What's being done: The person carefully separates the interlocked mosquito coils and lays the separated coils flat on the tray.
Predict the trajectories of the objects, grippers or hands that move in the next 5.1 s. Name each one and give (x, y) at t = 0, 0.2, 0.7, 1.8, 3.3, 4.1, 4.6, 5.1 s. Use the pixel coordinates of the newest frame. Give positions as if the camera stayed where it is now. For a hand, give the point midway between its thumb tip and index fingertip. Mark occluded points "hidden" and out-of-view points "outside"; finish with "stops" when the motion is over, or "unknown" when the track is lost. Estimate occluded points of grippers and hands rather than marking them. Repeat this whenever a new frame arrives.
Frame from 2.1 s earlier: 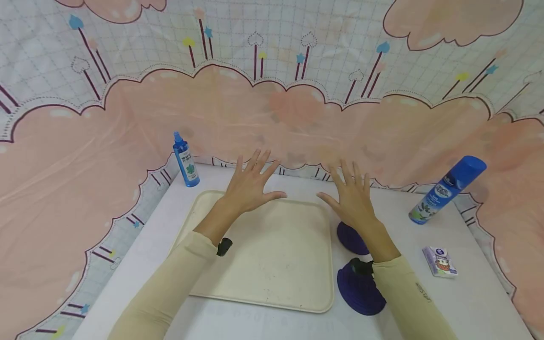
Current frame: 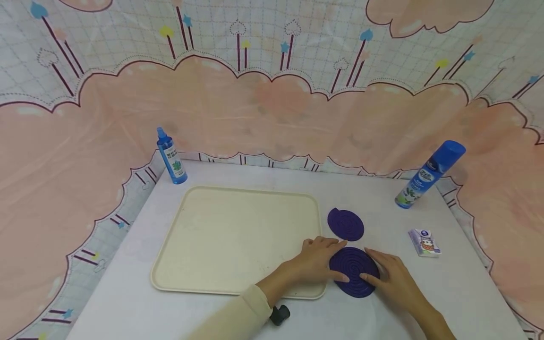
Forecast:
purple spiral mosquito coil: (354, 272) (355, 272) (356, 272) (357, 272) (346, 235) (308, 173) (289, 180) (288, 196)
purple spiral mosquito coil: (354, 272) (355, 272) (356, 272) (357, 272) (346, 235) (308, 173) (289, 180) (288, 196)
left hand: (342, 259) (343, 265) (341, 269) (340, 271) (325, 233) (277, 181) (269, 191) (269, 192)
right hand: (357, 261) (356, 265) (356, 270) (355, 269) (351, 232) (315, 177) (295, 186) (292, 191)

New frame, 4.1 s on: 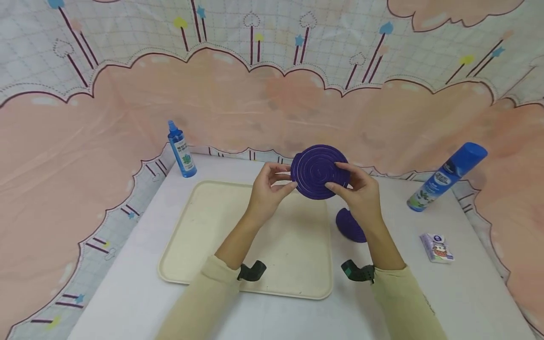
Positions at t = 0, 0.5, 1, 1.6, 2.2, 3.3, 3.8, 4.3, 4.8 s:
purple spiral mosquito coil: (320, 172) (300, 178) (298, 195) (301, 204) (305, 190) (297, 192) stops
purple spiral mosquito coil: (320, 172) (300, 178) (298, 195) (301, 204) (305, 190) (297, 192) stops
left hand: (287, 179) (278, 188) (279, 190) (283, 195) (279, 197) (272, 189) stops
right hand: (326, 176) (305, 184) (302, 190) (300, 193) (310, 188) stops

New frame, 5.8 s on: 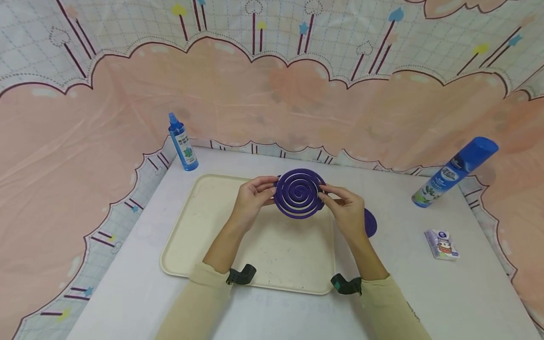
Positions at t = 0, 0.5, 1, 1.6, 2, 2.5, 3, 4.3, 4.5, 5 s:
purple spiral mosquito coil: (299, 194) (299, 193) (299, 194) (298, 197) (297, 202) (297, 203) (294, 196) (238, 185) (233, 190) (230, 194)
left hand: (271, 184) (272, 184) (272, 184) (271, 185) (273, 191) (271, 191) (269, 188) (219, 182) (214, 186) (212, 192)
right hand: (315, 191) (316, 189) (315, 190) (314, 192) (313, 195) (311, 195) (316, 192) (315, 196) (309, 197) (301, 202)

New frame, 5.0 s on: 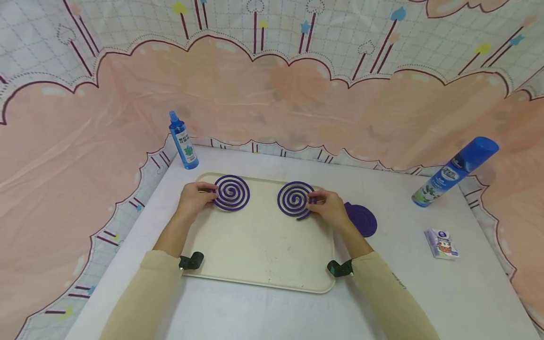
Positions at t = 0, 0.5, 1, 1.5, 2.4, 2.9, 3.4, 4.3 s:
left hand: (212, 191) (215, 197) (215, 198) (215, 198) (215, 195) (240, 183) (293, 187) (346, 212)
right hand: (302, 201) (300, 205) (300, 207) (299, 207) (302, 204) (335, 201) (362, 209) (368, 221)

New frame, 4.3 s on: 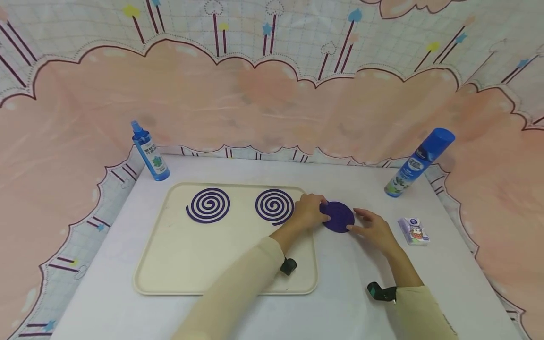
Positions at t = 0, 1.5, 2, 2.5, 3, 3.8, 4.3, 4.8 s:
purple interlocked mosquito coil pair: (337, 216) (340, 219) (340, 217) (340, 209) (332, 196) (297, 173) (272, 160) (259, 155)
left hand: (323, 211) (324, 222) (323, 222) (323, 215) (313, 199) (280, 177) (254, 165) (241, 158)
right hand: (345, 217) (343, 217) (345, 215) (346, 207) (337, 193) (306, 170) (284, 158) (274, 156)

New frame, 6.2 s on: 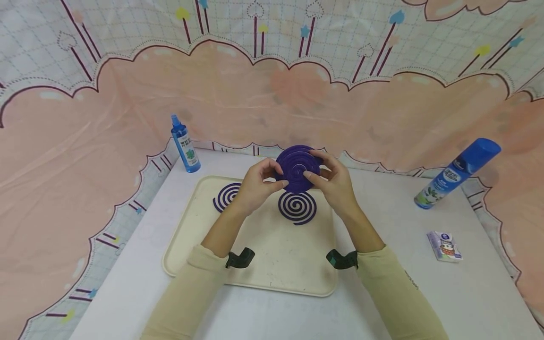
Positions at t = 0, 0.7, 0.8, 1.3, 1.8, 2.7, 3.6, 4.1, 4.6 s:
purple interlocked mosquito coil pair: (298, 169) (296, 170) (297, 170) (298, 171) (297, 172) (298, 176) (297, 177) (296, 179) (297, 181)
left hand: (278, 178) (273, 169) (273, 169) (274, 170) (273, 171) stops
right hand: (302, 163) (309, 169) (310, 169) (312, 169) (311, 170) (311, 175) (311, 176) stops

